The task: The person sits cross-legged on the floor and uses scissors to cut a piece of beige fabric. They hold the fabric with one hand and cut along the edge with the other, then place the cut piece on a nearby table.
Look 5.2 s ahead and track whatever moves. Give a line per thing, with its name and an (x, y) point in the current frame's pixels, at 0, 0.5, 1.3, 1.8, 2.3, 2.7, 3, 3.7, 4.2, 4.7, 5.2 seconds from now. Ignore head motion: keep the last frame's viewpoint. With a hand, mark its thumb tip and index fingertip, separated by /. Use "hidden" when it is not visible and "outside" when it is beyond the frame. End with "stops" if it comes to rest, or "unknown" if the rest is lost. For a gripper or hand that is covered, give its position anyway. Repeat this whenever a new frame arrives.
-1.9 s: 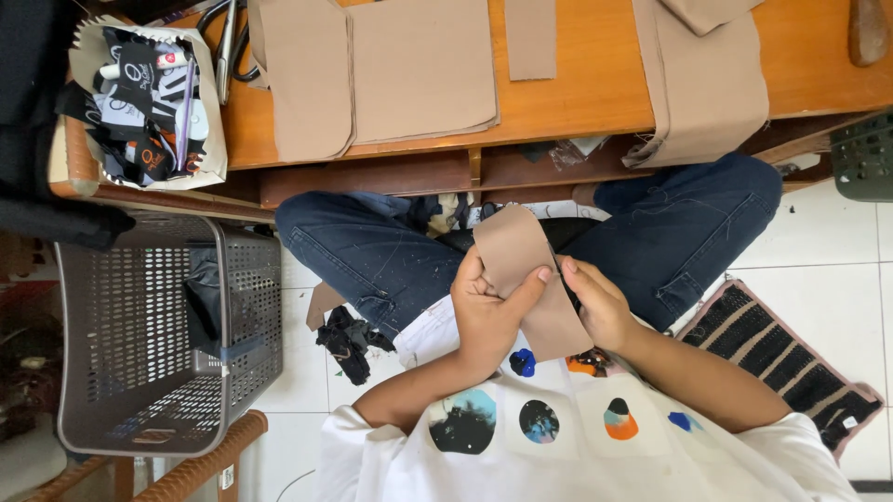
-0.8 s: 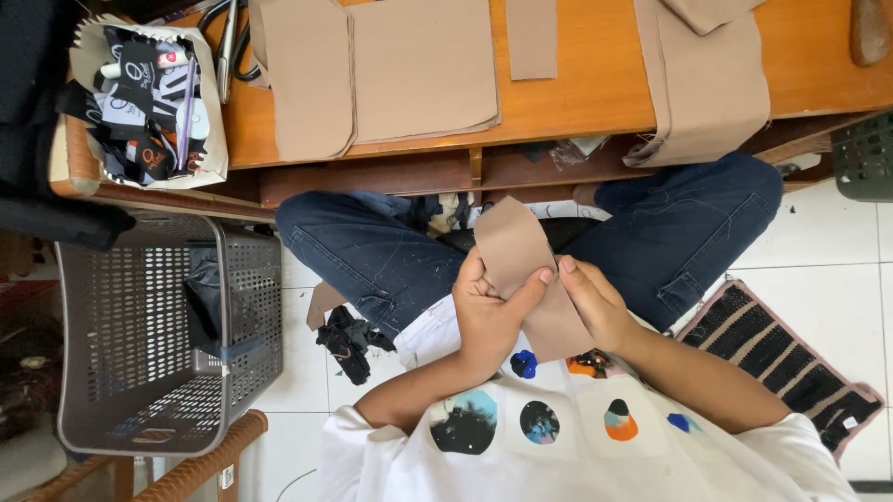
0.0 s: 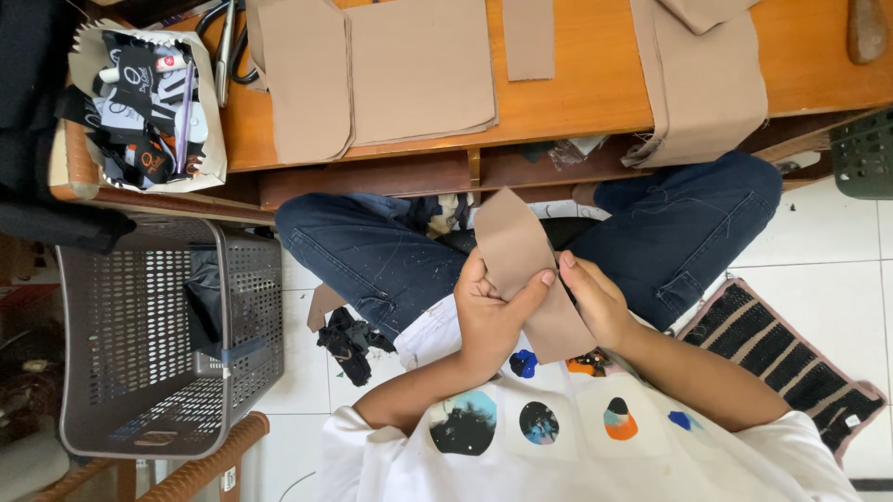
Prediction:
beige fabric strip: (533, 278) (536, 282) (542, 292) (535, 311) (523, 298) (525, 293) stops
small black thread snips: (565, 278) (565, 275) (587, 316) (586, 335) (594, 310) (578, 321) (574, 316) stops
left hand: (554, 274)/(523, 250) (553, 273)/(526, 252) (543, 285)/(569, 298) (563, 329)/(570, 313) (558, 307)/(553, 269) (551, 301)/(543, 254) (548, 297)/(537, 246) (546, 290)/(545, 252) (546, 286)/(546, 254) stops
right hand: (560, 262)/(538, 287) (564, 254)/(544, 292) (586, 295)/(591, 335) (594, 324)/(601, 356) (600, 285)/(592, 323) (579, 293)/(571, 331) (575, 287)/(564, 336) (572, 285)/(558, 329) (568, 281)/(560, 330) (572, 285)/(563, 322) (569, 282)/(563, 324)

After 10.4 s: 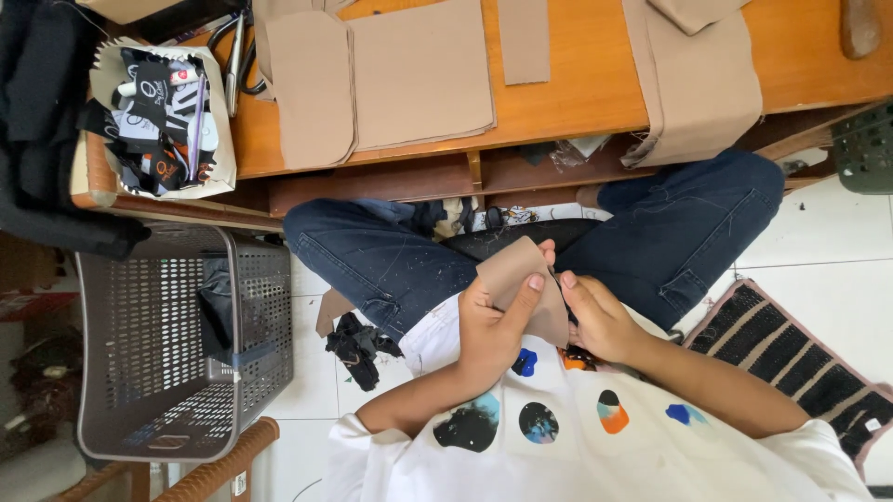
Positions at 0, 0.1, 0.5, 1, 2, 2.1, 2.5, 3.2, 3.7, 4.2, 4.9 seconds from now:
beige fabric strip: (527, 284) (527, 282) (519, 280) (523, 281) (537, 306) (536, 307) (537, 309) stops
small black thread snips: (568, 307) (568, 307) (576, 290) (581, 305) hidden hidden hidden hidden hidden hidden hidden
left hand: (541, 274)/(544, 248) (541, 273)/(544, 249) (531, 267)/(541, 249) (545, 300)/(537, 291) (543, 294)/(539, 298) (542, 294)/(539, 298) (542, 293)/(540, 294) (544, 290)/(541, 296) (544, 296)/(540, 297) (544, 300)/(540, 299) (546, 304)/(541, 296)
right hand: (565, 273)/(563, 324) (565, 269)/(563, 324) (592, 268)/(562, 303) (589, 285)/(563, 301) (567, 290)/(546, 269) (568, 290)/(549, 269) (576, 287)/(548, 297) (573, 280)/(570, 325) (574, 285)/(563, 322) (576, 283)/(557, 309) (576, 283)/(554, 309)

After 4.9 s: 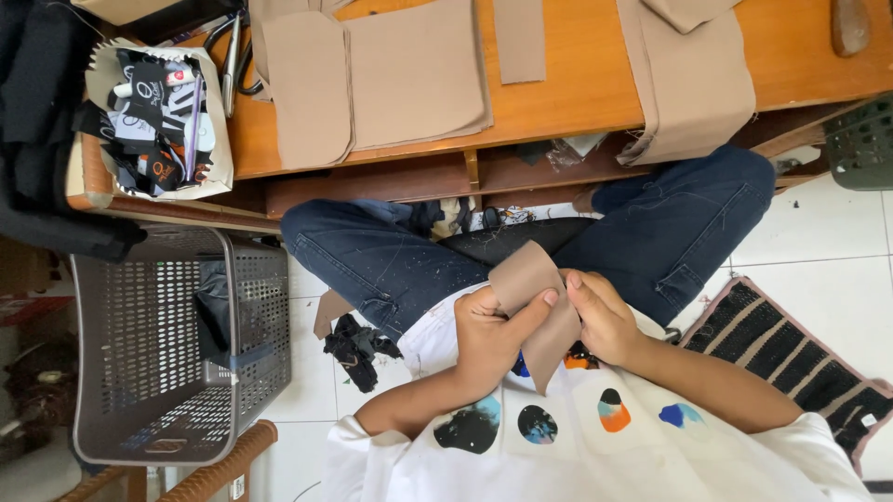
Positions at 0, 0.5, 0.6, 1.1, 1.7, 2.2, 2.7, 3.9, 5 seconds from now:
left hand: (544, 299)/(539, 291) (546, 301)/(542, 295) (547, 300)/(544, 296) (548, 297)/(544, 290) (548, 298)/(543, 297) (536, 293)/(532, 309) (533, 291)/(532, 297) (532, 280)/(536, 286) (535, 279)/(536, 283)
right hand: (574, 278)/(552, 304) (574, 278)/(557, 305) (572, 282)/(551, 293) (571, 282)/(551, 297) (574, 271)/(568, 320) (565, 281)/(568, 329) (566, 276)/(567, 325) (570, 274)/(552, 309) (567, 269)/(553, 318)

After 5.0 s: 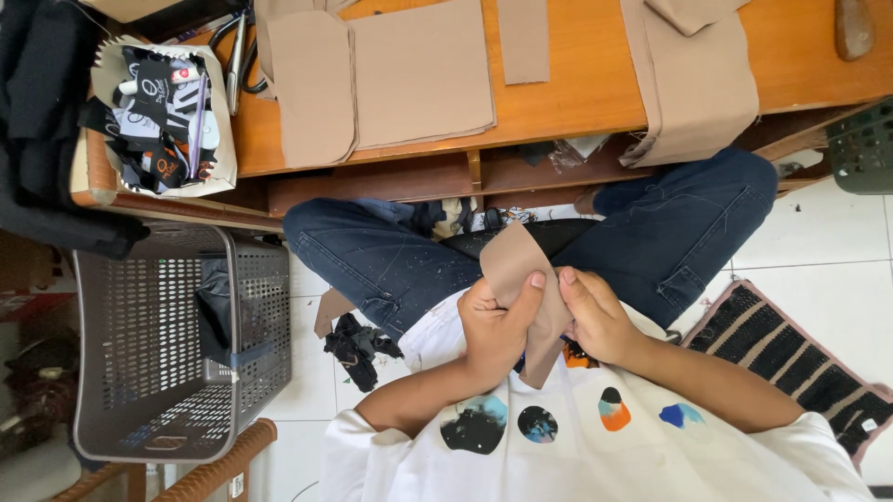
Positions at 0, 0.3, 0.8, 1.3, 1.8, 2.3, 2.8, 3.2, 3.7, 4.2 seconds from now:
beige fabric strip: (533, 297) (533, 297) (533, 296) (533, 293) (533, 291) (537, 292) (537, 291) (507, 267) (465, 181) (525, 58)
small black thread snips: hidden hidden hidden hidden hidden hidden (569, 270) (582, 266) (604, 170) outside
left hand: (537, 279)/(538, 283) (536, 280)/(537, 282) (536, 280)/(537, 282) (536, 279)/(537, 278) (540, 280)/(539, 280) (544, 281)/(543, 280) (541, 280)/(542, 283) (480, 242)/(492, 231) (409, 151)/(397, 136) (431, 125)/(429, 120)
right hand: (569, 269)/(555, 318) (570, 270)/(557, 313) (570, 269)/(561, 320) (575, 272)/(558, 305) (571, 265)/(561, 318) (577, 269)/(558, 293) (586, 247)/(565, 296) (533, 291)/(576, 289) (536, 196)/(586, 193) outside

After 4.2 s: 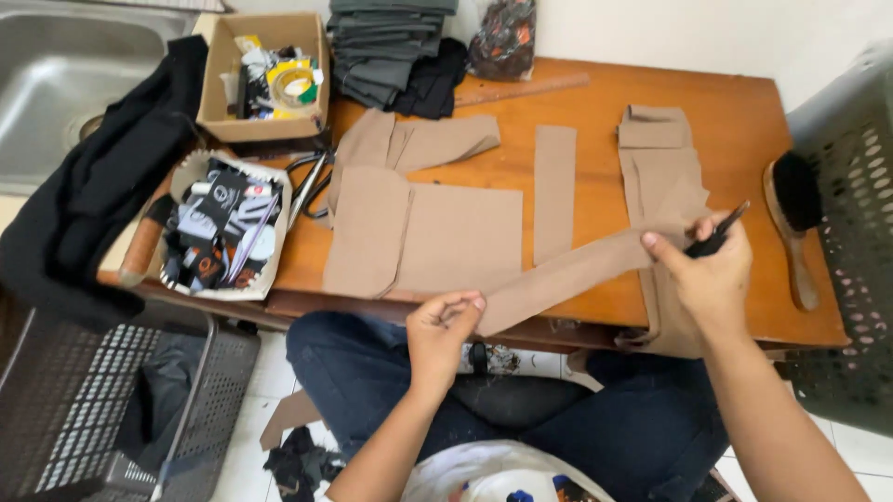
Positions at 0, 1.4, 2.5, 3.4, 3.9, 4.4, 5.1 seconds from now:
beige fabric strip: (572, 272) (554, 183) (557, 183) (551, 184) (550, 193) stops
small black thread snips: (716, 233) (574, 113) (579, 110) (573, 115) (581, 117) (577, 114) (548, 137)
left hand: (482, 303)/(480, 297) (547, 246)/(551, 234) (577, 250)/(556, 237) (581, 262)/(572, 222) (564, 258)/(555, 246) (589, 271)/(574, 238) (593, 273)/(566, 209)
right hand: (650, 234)/(699, 239) (553, 122)/(576, 122) (555, 124)/(579, 122) (552, 129)/(577, 128) (565, 127)/(581, 131) (564, 124)/(581, 128) (536, 136)/(550, 135)

